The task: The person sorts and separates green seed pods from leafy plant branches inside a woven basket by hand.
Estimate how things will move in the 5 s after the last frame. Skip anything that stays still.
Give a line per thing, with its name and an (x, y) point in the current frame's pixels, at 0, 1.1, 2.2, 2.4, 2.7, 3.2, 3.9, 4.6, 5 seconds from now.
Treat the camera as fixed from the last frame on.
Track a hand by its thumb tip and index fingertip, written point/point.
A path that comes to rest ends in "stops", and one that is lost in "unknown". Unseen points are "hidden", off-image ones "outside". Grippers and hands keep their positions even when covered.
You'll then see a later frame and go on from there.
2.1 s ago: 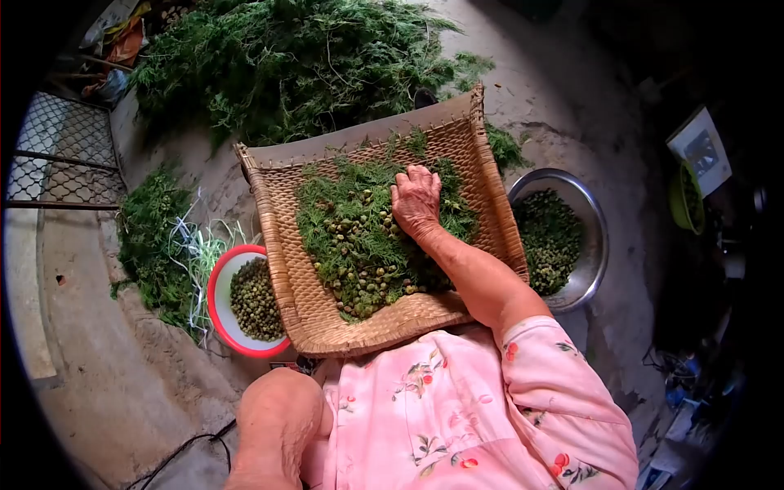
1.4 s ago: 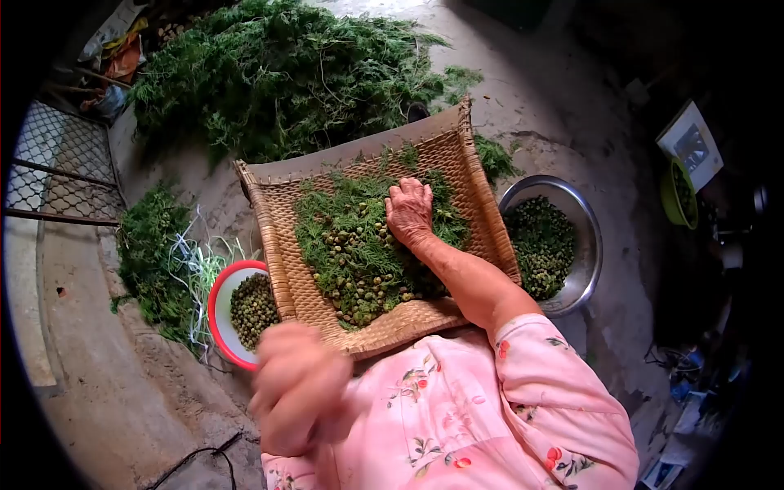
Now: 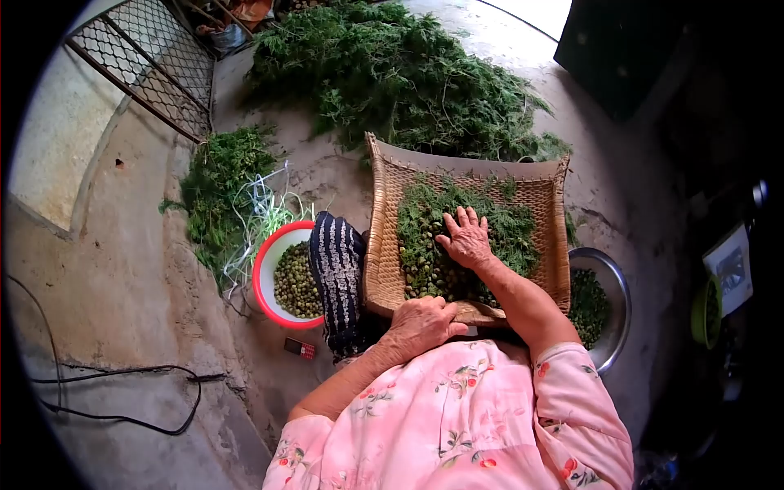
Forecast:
woven wicker basket: (466, 241) (462, 258) (463, 271) (464, 270) (464, 270) (463, 270) (463, 262) stops
heap of mixed leafy sprigs and seed pods: (461, 239) (463, 228) (462, 238) (460, 231) (454, 231) (462, 228) (465, 223) (474, 213) (468, 223)
left hand: (464, 329)/(448, 315) (389, 187)/(378, 165) (395, 195)/(392, 177) (395, 196)/(392, 178) (397, 197)/(393, 180) (399, 195)/(392, 176) (400, 197)/(393, 177) (404, 199)/(400, 180) (403, 198)/(401, 182)
right hand: (438, 238)/(447, 214) (459, 262)/(448, 249) (485, 249)/(483, 223) (464, 245)/(453, 221) (464, 242)/(461, 220) (460, 244)/(466, 220) (484, 241)/(481, 221) (426, 278)/(414, 254) (470, 256)/(454, 244)

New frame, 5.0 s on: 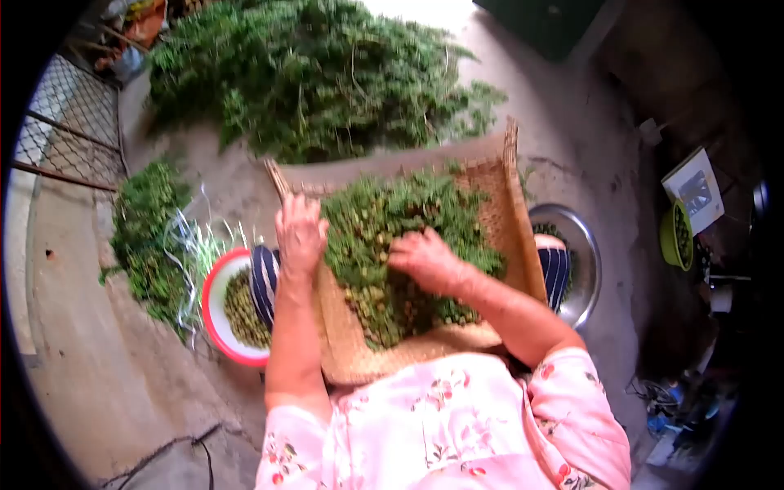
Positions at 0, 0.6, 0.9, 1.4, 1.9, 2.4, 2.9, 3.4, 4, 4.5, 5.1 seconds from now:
right hand: (416, 270)/(394, 259) (382, 273)/(370, 248) (416, 254)/(403, 231) (386, 344)/(368, 336) (405, 284)/(391, 277) (474, 272)/(463, 263) (450, 312)/(426, 314) (426, 261)/(409, 235) (391, 323)/(371, 308) (396, 279)/(379, 253) (425, 325)/(398, 324)

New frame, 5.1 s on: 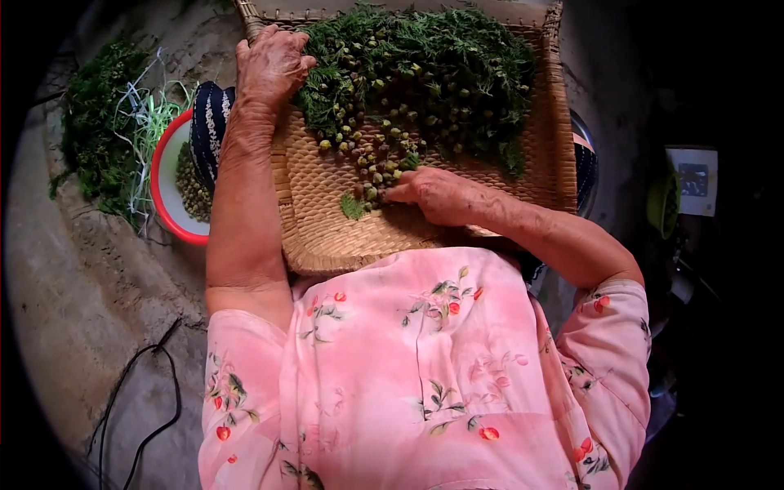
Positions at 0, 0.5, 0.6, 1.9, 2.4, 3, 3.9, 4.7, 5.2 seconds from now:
handful of green seed pods: hidden hidden hidden hidden hidden hidden hidden (324, 75) (324, 93)
left hand: (309, 60)/(303, 37) (306, 58)/(301, 33) (307, 59)/(302, 35) (308, 61)/(303, 38) (309, 60)/(304, 38) (308, 60)/(302, 37) (317, 30)/(314, 17) (344, 45)/(348, 63) (343, 47)/(349, 56)
right hand: (421, 199)/(386, 193) (380, 214)/(356, 210) (376, 202)/(353, 195) (477, 125)/(467, 106) (410, 193)/(415, 186) (392, 181)/(387, 178) (372, 127)/(373, 113) (373, 90)/(367, 80) (377, 143)/(373, 139)

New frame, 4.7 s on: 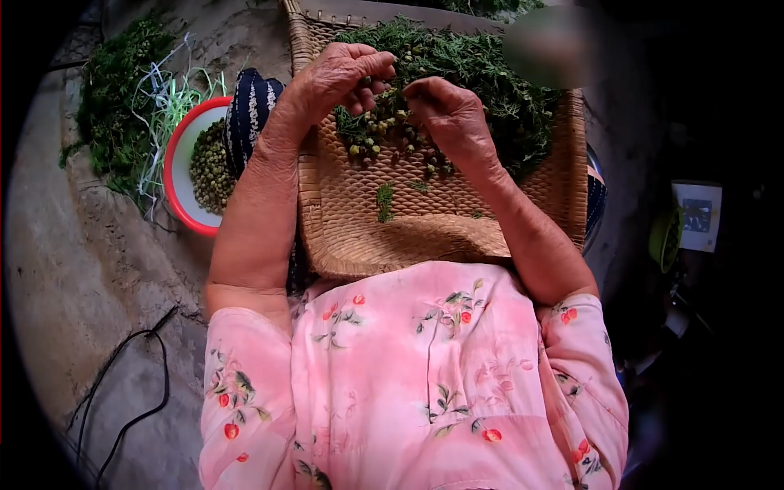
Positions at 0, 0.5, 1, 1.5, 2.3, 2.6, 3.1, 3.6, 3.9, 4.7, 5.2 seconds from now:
handful of green seed pods: (365, 83) (365, 102) (366, 125) (391, 162) (370, 177) stops
left hand: (389, 57)/(389, 75) (388, 59)/(390, 69) (359, 95)/(368, 92) (371, 131)/(396, 140) (350, 154)/(367, 153) (348, 152)/(369, 154) (344, 146)/(368, 149) stops
right hand: (410, 105)/(405, 95) (405, 156)/(401, 152) (421, 129)/(413, 125) (434, 135)/(428, 127) (449, 145)/(444, 137) (420, 163)/(411, 146) (421, 159)/(413, 151) (408, 141)/(404, 124) (424, 124)/(417, 109) (434, 139)/(432, 126) (416, 152)/(416, 135)

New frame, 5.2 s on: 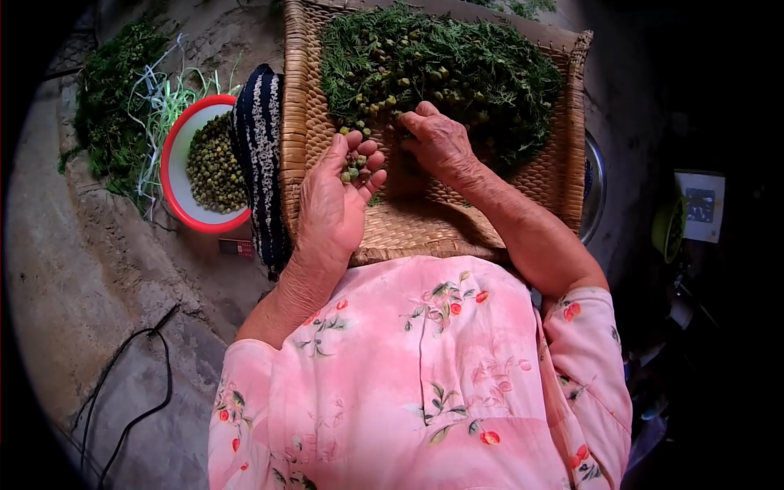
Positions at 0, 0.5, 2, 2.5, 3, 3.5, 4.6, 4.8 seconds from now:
right hand: (409, 143)/(409, 126) (408, 127)/(414, 108) (398, 120)/(402, 113) (412, 120)/(408, 109) (428, 156)/(430, 143) (435, 143)/(429, 134) (425, 141)/(424, 125) (422, 129)/(424, 113)

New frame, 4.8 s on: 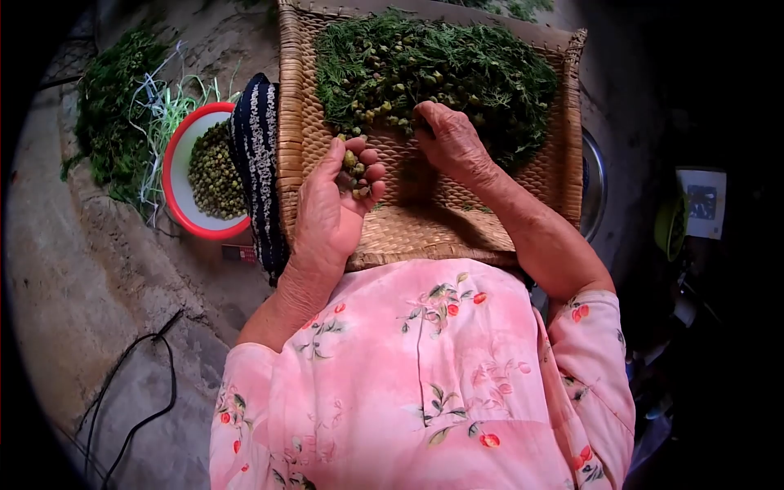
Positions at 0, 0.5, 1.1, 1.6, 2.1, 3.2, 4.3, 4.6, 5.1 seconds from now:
handful of green seed pods: (355, 176) (354, 182) (354, 189) (353, 192) (372, 210) (351, 186) (348, 201) (348, 191) (329, 187)
right hand: (418, 133)/(420, 117) (417, 134)/(412, 127) (410, 131)/(404, 121) (373, 135)/(366, 127) (360, 158)/(353, 149) (360, 144)/(349, 138) (378, 145)/(369, 137) (380, 119)/(380, 109) (371, 118)/(364, 110)

